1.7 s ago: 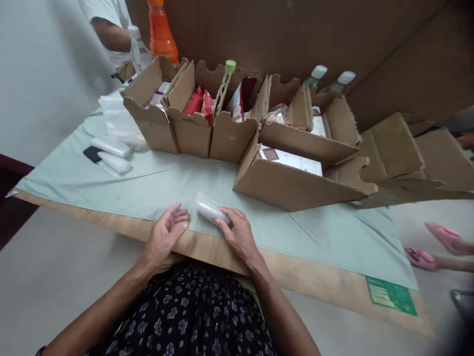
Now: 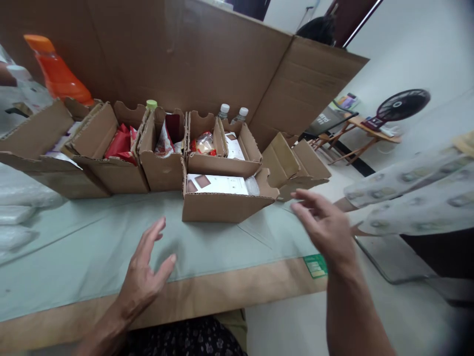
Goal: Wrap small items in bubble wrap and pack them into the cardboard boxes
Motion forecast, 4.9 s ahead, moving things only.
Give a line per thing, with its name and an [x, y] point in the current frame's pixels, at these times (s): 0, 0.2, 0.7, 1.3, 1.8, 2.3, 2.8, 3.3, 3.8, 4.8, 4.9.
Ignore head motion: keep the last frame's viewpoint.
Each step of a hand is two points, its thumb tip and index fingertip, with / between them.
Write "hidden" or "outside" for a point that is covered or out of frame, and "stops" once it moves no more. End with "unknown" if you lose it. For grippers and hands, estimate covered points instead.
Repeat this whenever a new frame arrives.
bubble wrap piece: [253, 186] [253, 186] [247, 191] [321, 174] [313, 256] [307, 243] [302, 225] [291, 208] hidden hidden hidden
cardboard box with white carton: [224, 193] [224, 193] [201, 192] [271, 170] [280, 235] [288, 217] [289, 204] [284, 196] [267, 161] stops
cardboard box with white carton: [237, 143] [237, 143] [237, 143] [237, 143] [237, 143] [237, 143] [237, 143] [237, 143] [237, 143] [294, 270] [268, 239]
left hand: [172, 249]/[166, 220] [200, 221]/[186, 187] [172, 239]/[158, 202] [219, 223]/[207, 169] [242, 221]/[230, 192] [273, 240]/[259, 213] [273, 230]/[264, 206] [268, 213]/[261, 195] [231, 248]/[235, 236] [234, 274]/[229, 227] [217, 258]/[210, 221]
right hand: [285, 199]/[286, 187] [248, 216]/[253, 199] [234, 233]/[240, 213] [282, 217]/[297, 196] [295, 291]/[307, 273] [288, 255]/[290, 248] [285, 238]/[289, 234] [277, 223]/[284, 222] [261, 201]/[258, 199] unknown

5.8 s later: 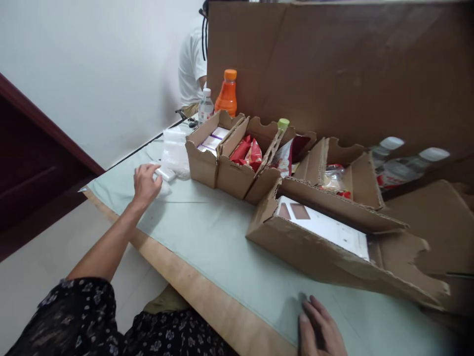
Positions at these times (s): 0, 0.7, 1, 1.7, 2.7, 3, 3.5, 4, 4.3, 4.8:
bubble wrap piece: [163, 173] hidden hidden [303, 344] [287, 314] [279, 336] [229, 299] [214, 250] [215, 244] [212, 256]
left hand: [160, 175]/[163, 167] [199, 194]/[201, 192] [376, 292]/[353, 282] [216, 231]/[210, 223] [215, 247]/[214, 232] [200, 237]/[199, 235] [214, 263]/[224, 244] [205, 247]/[209, 228] [210, 235]/[216, 216] [200, 283]/[209, 273]
right hand: [304, 316]/[302, 304] [280, 327]/[303, 290] [243, 305]/[258, 262] [342, 341]/[337, 332] [339, 330]/[336, 310] [329, 351]/[326, 352] [240, 329]/[230, 315] [240, 267]/[240, 255] [226, 285]/[220, 267] [221, 276]/[213, 271]

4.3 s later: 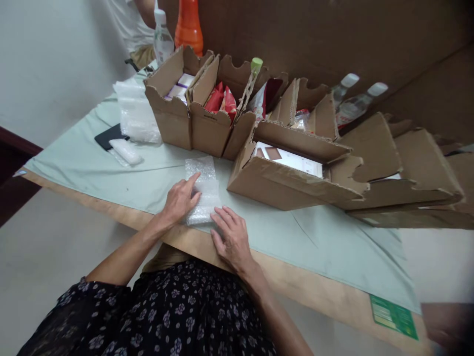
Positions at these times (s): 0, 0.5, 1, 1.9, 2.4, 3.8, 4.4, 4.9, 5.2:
cardboard box with white carton: [289, 170] [289, 170] [289, 170] [289, 170] [289, 170] [300, 174] [311, 175] [294, 178] [276, 152]
bubble wrap piece: [202, 192] [197, 201] [200, 202] [199, 209] [208, 228] [330, 177] [335, 177] [330, 180] [341, 177]
left hand: [196, 194]/[199, 175] [194, 233]/[200, 223] [187, 221]/[190, 207] [188, 212]/[189, 203] [206, 229]/[203, 221] [297, 182]/[291, 171] [299, 179]/[306, 169] [256, 201]/[246, 171] unknown
right hand: [217, 229]/[209, 216] [211, 224]/[203, 222] [214, 218]/[210, 204] [206, 227]/[200, 216] [219, 235]/[225, 214] [337, 176]/[325, 179] [355, 173]/[340, 164] [310, 213]/[311, 202] [317, 220]/[326, 192]

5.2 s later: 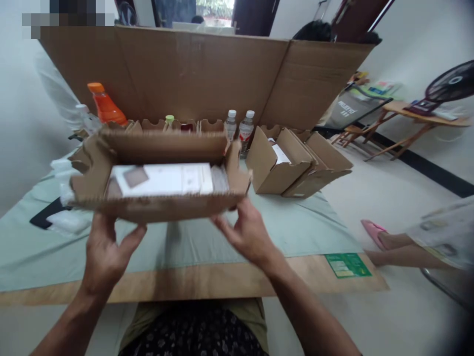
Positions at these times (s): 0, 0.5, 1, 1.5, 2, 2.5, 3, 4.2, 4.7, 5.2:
cardboard box with white carton: [161, 180] [193, 199] [260, 217] [270, 197] [257, 167] [249, 146] stops
bubble wrap piece: [219, 179] [232, 202] [285, 234] [278, 221] hidden hidden hidden hidden hidden hidden
bubble wrap piece: [70, 221] [70, 221] [70, 221] [70, 221] [70, 221] [70, 221] [70, 221] [70, 221] [73, 218] [113, 213]
cardboard box with rice cracker packet: [212, 129] [212, 129] [212, 129] [212, 129] [212, 129] [212, 129] [216, 155] [245, 192] [242, 189] [242, 189]
right hand: [216, 213]/[219, 191] [230, 236]/[230, 227] [290, 255]/[298, 235] [280, 234]/[282, 231] [264, 201]/[263, 205] [262, 206]/[258, 205] [218, 173]/[216, 176] [259, 218]/[262, 213] unknown

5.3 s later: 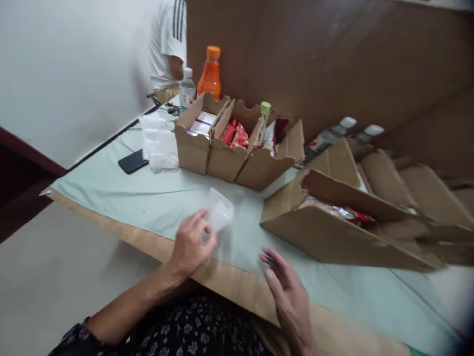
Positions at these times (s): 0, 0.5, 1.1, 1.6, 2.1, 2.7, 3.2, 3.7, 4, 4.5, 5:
bubble wrap piece: [218, 213] [248, 260] [244, 310] [242, 302] [241, 249] [237, 251] [229, 250] [227, 242] [232, 241] [229, 229] [228, 241]
left hand: [212, 234]/[211, 236] [240, 270]/[232, 240] [238, 332]/[260, 317] [223, 315]/[223, 290] [223, 244]/[216, 237] [229, 242]/[235, 239] [218, 225]/[208, 224] [231, 206]/[235, 203] [235, 256]/[243, 243] [225, 248]/[229, 233] [223, 259]/[229, 253]
right hand: [268, 269]/[267, 253] [271, 279]/[268, 259] [284, 333]/[266, 292] [312, 345]/[298, 335] [291, 273]/[289, 266] [267, 269]/[262, 257] [274, 252]/[273, 243] [252, 278]/[251, 252] [251, 279]/[244, 267] [253, 274]/[245, 258] [243, 262]/[234, 256]

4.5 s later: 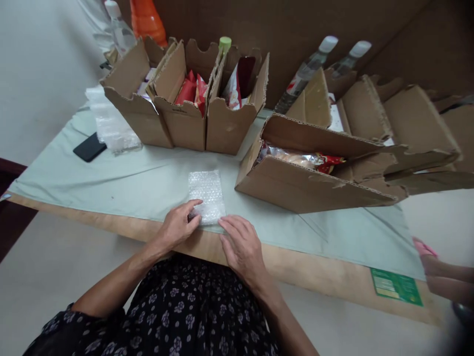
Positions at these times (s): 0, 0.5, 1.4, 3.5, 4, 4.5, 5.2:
bubble wrap piece: [206, 198] [204, 209] [204, 211] [324, 195] [312, 203] [332, 194] [321, 206]
cardboard box with rice cracker packet: [311, 170] [311, 170] [311, 170] [311, 170] [296, 183] [302, 174] [280, 170]
left hand: [199, 215]/[203, 201] [194, 225]/[201, 219] [193, 209]/[196, 202] [228, 198]/[232, 192] [227, 196]/[233, 193] [240, 196]/[234, 167] [216, 208]/[203, 176]
right hand: [223, 233]/[213, 221] [215, 224]/[206, 221] [212, 220]/[209, 209] [330, 180]/[343, 186] [324, 193]/[325, 201] [396, 219]/[401, 203] [290, 234]/[300, 218]

